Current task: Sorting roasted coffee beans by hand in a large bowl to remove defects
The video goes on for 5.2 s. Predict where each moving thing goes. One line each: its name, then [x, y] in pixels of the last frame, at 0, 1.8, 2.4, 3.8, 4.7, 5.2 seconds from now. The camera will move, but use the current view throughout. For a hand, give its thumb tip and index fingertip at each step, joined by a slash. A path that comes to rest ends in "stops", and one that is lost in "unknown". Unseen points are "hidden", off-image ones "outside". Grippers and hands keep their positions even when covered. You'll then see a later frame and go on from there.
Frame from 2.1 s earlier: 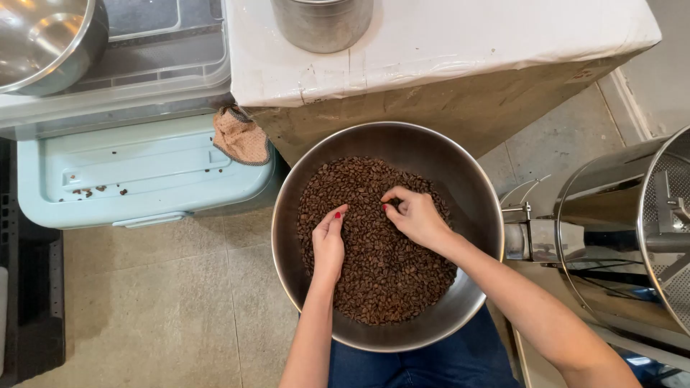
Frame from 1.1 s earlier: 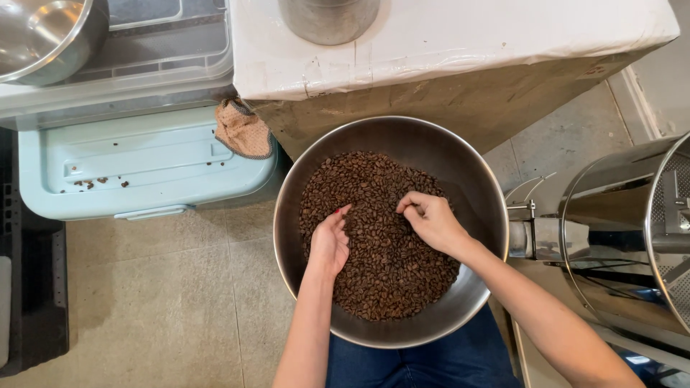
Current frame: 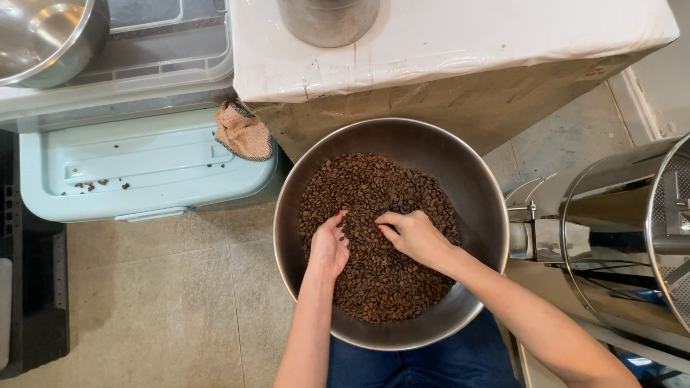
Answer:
left hand: [343, 206]/[349, 201] [326, 205]/[336, 189] [366, 233]/[368, 227] [336, 237]/[340, 233] [195, 160]/[194, 150] [332, 242]/[311, 218]

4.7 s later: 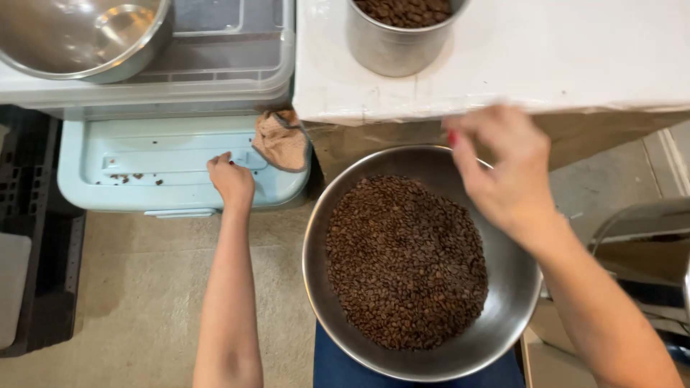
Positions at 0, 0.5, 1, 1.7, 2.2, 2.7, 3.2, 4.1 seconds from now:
handful of roasted coffee beans: hidden hidden [413, 267] [394, 262] [379, 268] stops
left hand: [231, 165]/[231, 154] [372, 266]/[348, 239] [386, 226]/[375, 244] [363, 246]/[380, 245] [361, 250]/[381, 249] [361, 252]/[380, 249] [361, 253]/[381, 249] [369, 250]/[385, 247]
right hand: [457, 131]/[454, 129] [490, 244]/[488, 234] [449, 236]/[445, 247] [431, 236]/[439, 229] [427, 262]/[418, 253] [416, 261]/[411, 253] [446, 242]/[440, 241] [434, 267]/[424, 262]

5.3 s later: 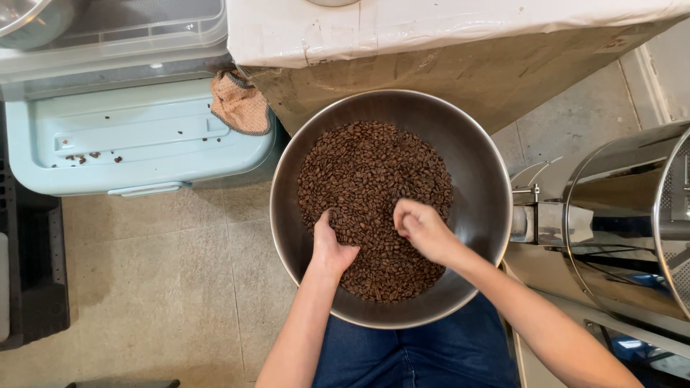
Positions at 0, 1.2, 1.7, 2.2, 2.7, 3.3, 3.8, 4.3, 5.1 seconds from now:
right hand: [407, 220]/[393, 227] [381, 230]/[370, 229] [394, 220]/[383, 223] [392, 225]/[378, 220] [372, 223]/[360, 217] [375, 228]/[376, 237] [437, 190]/[425, 198] [417, 202]/[407, 195] [429, 185]/[419, 189]

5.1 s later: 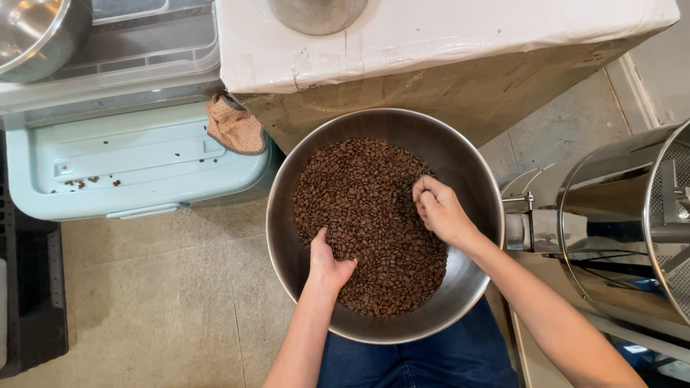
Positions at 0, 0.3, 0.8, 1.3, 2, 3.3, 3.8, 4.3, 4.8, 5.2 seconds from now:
right hand: [421, 197]/[412, 202] [414, 192]/[402, 189] [367, 240]/[353, 227] [418, 239]/[416, 235] [410, 202]/[401, 198] [378, 238]/[370, 237] [377, 240]/[368, 235] [367, 232]/[357, 231] [348, 232]/[339, 228] [374, 216]/[363, 223]

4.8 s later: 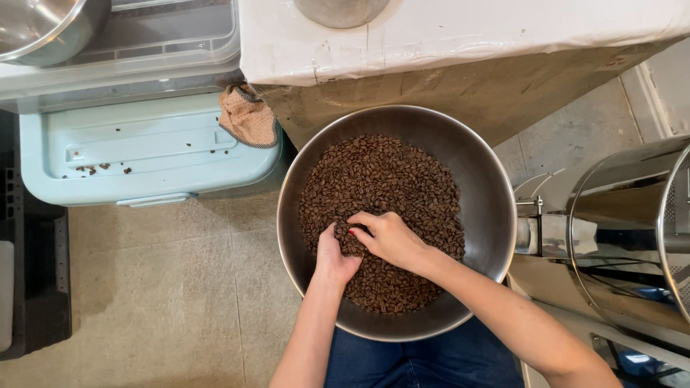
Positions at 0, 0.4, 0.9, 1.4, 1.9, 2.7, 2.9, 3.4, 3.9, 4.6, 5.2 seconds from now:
left hand: [346, 218]/[350, 217] [348, 220]/[357, 214] [346, 217]/[356, 212] [344, 218]/[355, 213] [345, 220]/[356, 215] [347, 221]/[356, 214] [346, 222]/[355, 215] [344, 222]/[356, 216] [342, 223]/[356, 217] [333, 223]/[347, 218] [367, 219]/[357, 231]
right hand: [357, 228]/[349, 223] [385, 212]/[373, 219] [361, 211]/[355, 203] [357, 208]/[352, 204] [399, 192]/[389, 200] [405, 210]/[394, 210] [405, 212]/[394, 213] [407, 217]/[398, 218] [409, 217]/[399, 218] [406, 236]/[393, 233] [414, 237]/[405, 231]

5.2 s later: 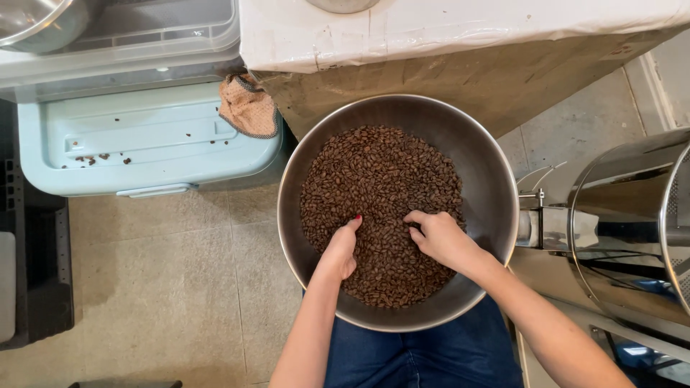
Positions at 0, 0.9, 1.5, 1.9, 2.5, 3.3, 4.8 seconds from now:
right hand: [414, 229]/[405, 223] [388, 237]/[378, 233] [395, 233]/[388, 233] [401, 228]/[388, 235] [413, 212]/[402, 215] [407, 242]/[400, 242] [424, 234]/[417, 248]

